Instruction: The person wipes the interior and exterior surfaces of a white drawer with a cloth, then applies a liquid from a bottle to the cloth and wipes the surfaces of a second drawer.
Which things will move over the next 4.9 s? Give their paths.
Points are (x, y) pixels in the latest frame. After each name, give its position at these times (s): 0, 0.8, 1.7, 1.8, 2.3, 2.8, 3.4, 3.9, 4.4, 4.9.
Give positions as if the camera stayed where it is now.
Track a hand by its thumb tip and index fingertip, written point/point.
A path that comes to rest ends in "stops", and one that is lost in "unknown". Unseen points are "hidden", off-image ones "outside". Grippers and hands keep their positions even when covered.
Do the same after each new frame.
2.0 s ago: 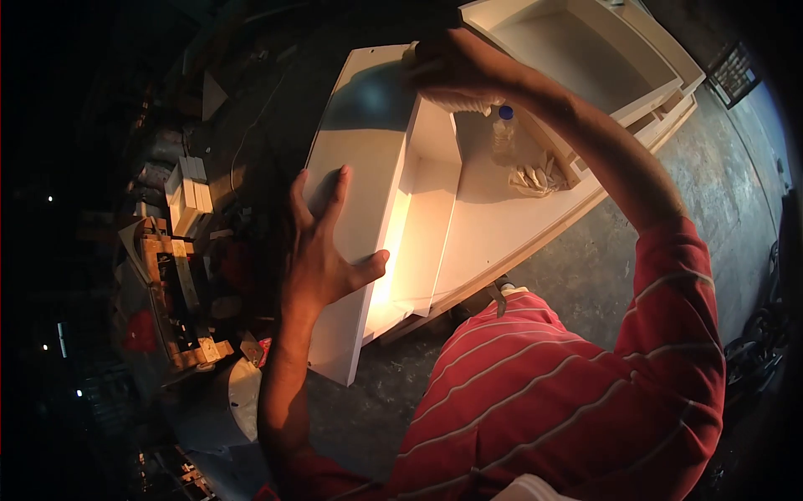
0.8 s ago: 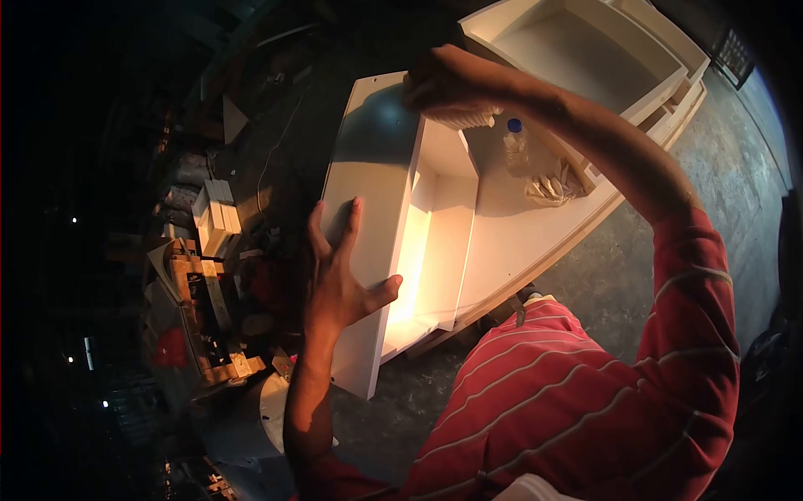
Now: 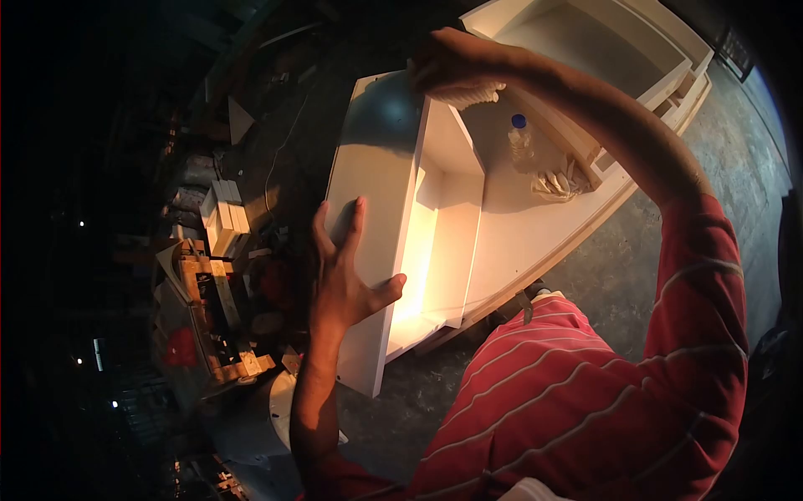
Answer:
crumpled off-white cloth: (462, 94) (462, 99) (447, 121) (450, 124) (447, 110) (445, 99) (448, 116) (454, 93) (463, 92) (456, 126)
left hand: (405, 279)/(357, 197) (403, 278)/(356, 196) (406, 278)/(359, 197) (407, 278)/(359, 196) (409, 277)/(357, 197) (410, 278)/(355, 197) (407, 276)/(357, 195) (407, 277)/(358, 196) (403, 274)/(355, 197) (406, 228)/(371, 164)
right hand: (425, 86)/(422, 80) (416, 94)/(417, 82) (415, 97)/(413, 91) (415, 97)/(412, 91) (418, 99)/(412, 83) (414, 94)/(413, 77) (416, 99)/(415, 87) (416, 86)/(421, 72) (421, 80)/(429, 64) (413, 105)/(415, 85)

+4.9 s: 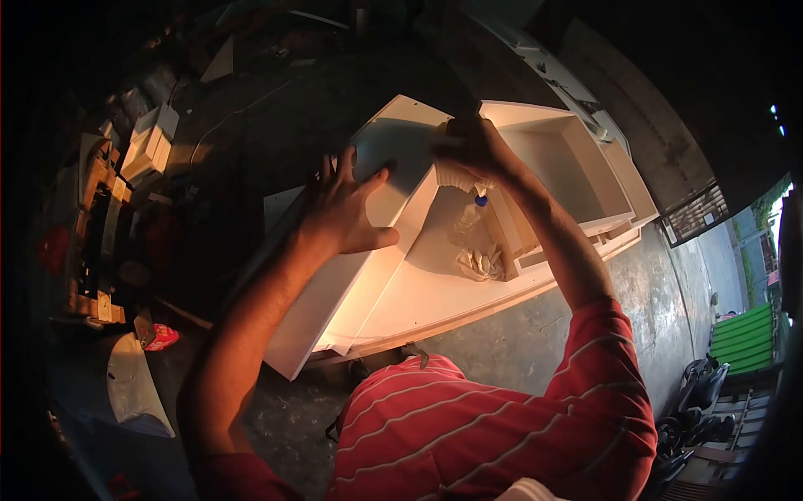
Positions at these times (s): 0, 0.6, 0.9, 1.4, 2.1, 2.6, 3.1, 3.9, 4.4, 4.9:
white drawer: (374, 238) (391, 231) (391, 225) (397, 224) (401, 222) (399, 222) (396, 222) (372, 233) stops
crumpled off-white cloth: (459, 175) (468, 160) (474, 151) (480, 145) (483, 140) (476, 143) (470, 160) (442, 208) stops
left hand: (385, 230)/(385, 163) (384, 230)/(388, 162) (382, 231)/(390, 163) (381, 234)/(394, 163) (386, 239)/(396, 161) (388, 239)/(393, 163) (384, 235)/(393, 163) (387, 230)/(372, 152) stops
right hand: (442, 141)/(448, 128) (447, 134)/(453, 123) (447, 134)/(451, 125) (457, 132)/(461, 129) (456, 128)/(468, 127) (451, 133)/(454, 130) (449, 145)/(453, 144) (424, 185)/(430, 179) (420, 175)/(431, 169) (425, 174)/(427, 170)

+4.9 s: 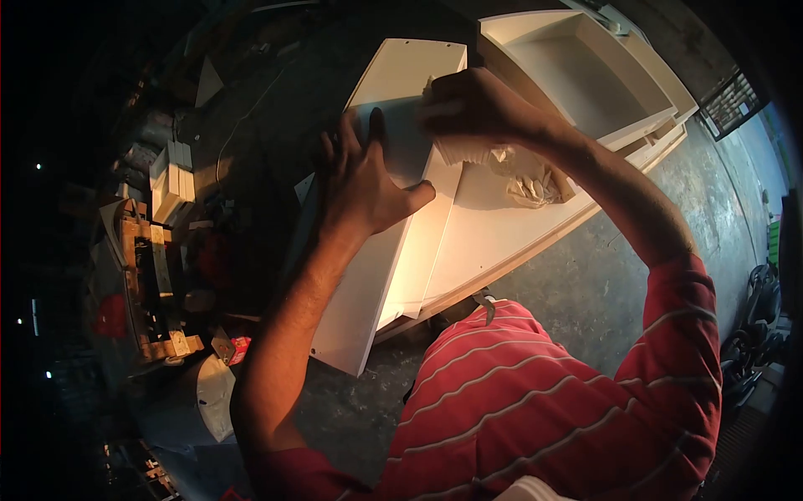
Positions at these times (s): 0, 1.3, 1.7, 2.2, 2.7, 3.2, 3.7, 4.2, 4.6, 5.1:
crumpled off-white cloth: (467, 148) (443, 139) (454, 98) (500, 62) (476, 90) (489, 79) stops
right hand: (435, 115)/(436, 109) (425, 135)/(444, 123) (451, 64)/(459, 64) (513, 28)/(512, 37) (452, 65)/(443, 58) (442, 65)/(445, 56) (452, 72)/(452, 67) (450, 71)/(449, 63) stops

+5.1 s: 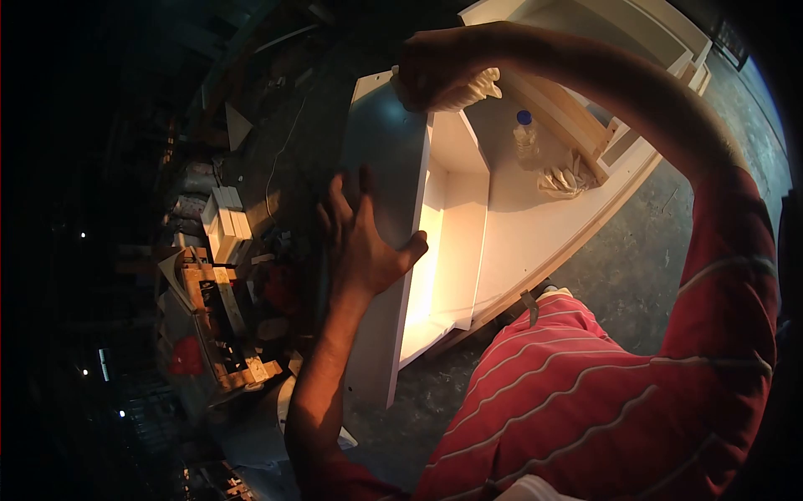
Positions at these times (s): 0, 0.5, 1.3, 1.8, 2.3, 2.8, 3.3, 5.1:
crumpled off-white cloth: (468, 91) (466, 88) (467, 76) (469, 78) (470, 88) (488, 66) (442, 84) (466, 159)
right hand: (422, 99)/(419, 88) (423, 96)/(422, 90) (426, 91)/(426, 84) (427, 95)/(422, 85) (421, 100)/(425, 86) (492, 35)/(483, 35) (440, 73)/(441, 59) (436, 138)/(438, 140)

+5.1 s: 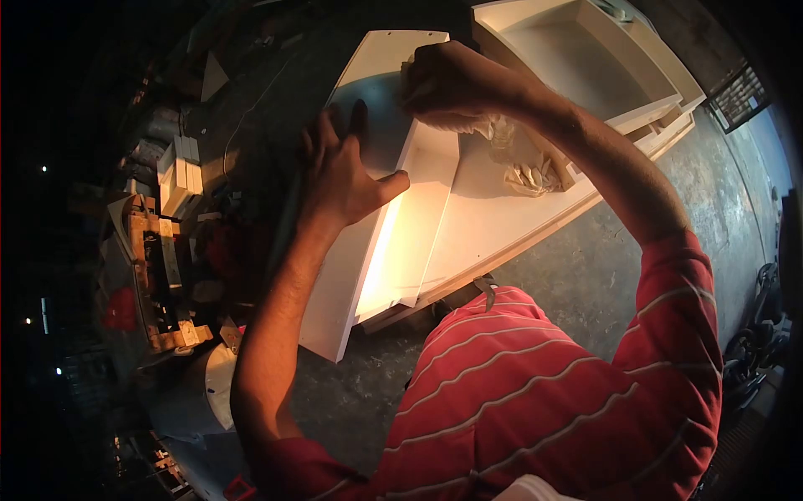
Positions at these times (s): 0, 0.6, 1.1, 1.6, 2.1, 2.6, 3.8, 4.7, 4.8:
crumpled off-white cloth: (457, 121) (450, 135) (449, 129) (450, 125) (455, 110) (446, 135) (451, 124) (447, 134) (453, 115)
right hand: (433, 96)/(434, 99) (426, 101)/(427, 102) (427, 110)/(425, 110) (430, 110)/(426, 107) (405, 94)/(403, 87) (407, 124)/(405, 116) (411, 117)/(410, 108) (421, 106)/(417, 97) (425, 96)/(424, 96)

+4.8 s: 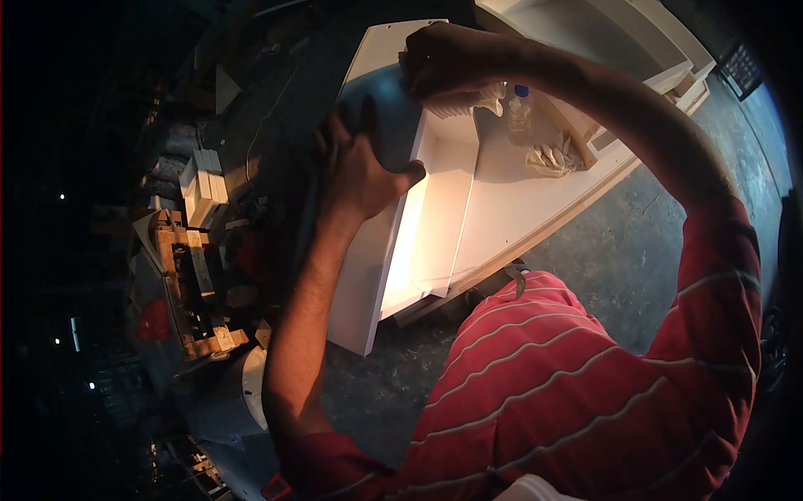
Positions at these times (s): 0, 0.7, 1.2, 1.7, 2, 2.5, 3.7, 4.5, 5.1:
crumpled off-white cloth: (464, 100) (463, 124) (460, 126) (462, 115) (467, 89) (453, 131) (485, 9) (461, 65) (435, 74)
left hand: (413, 167)/(365, 101) (417, 164)/(385, 105) (416, 166)/(378, 98) (410, 162)/(366, 103) (411, 162)/(372, 116) (406, 168)/(366, 121) (406, 173)/(366, 101) stops
right hand: (434, 84)/(432, 85) (421, 104)/(419, 97) (424, 109)/(427, 108) (428, 96)/(430, 94) (440, 75)/(439, 75) (431, 94)/(437, 96) outside (435, 52)/(435, 50) (409, 61)/(409, 60)

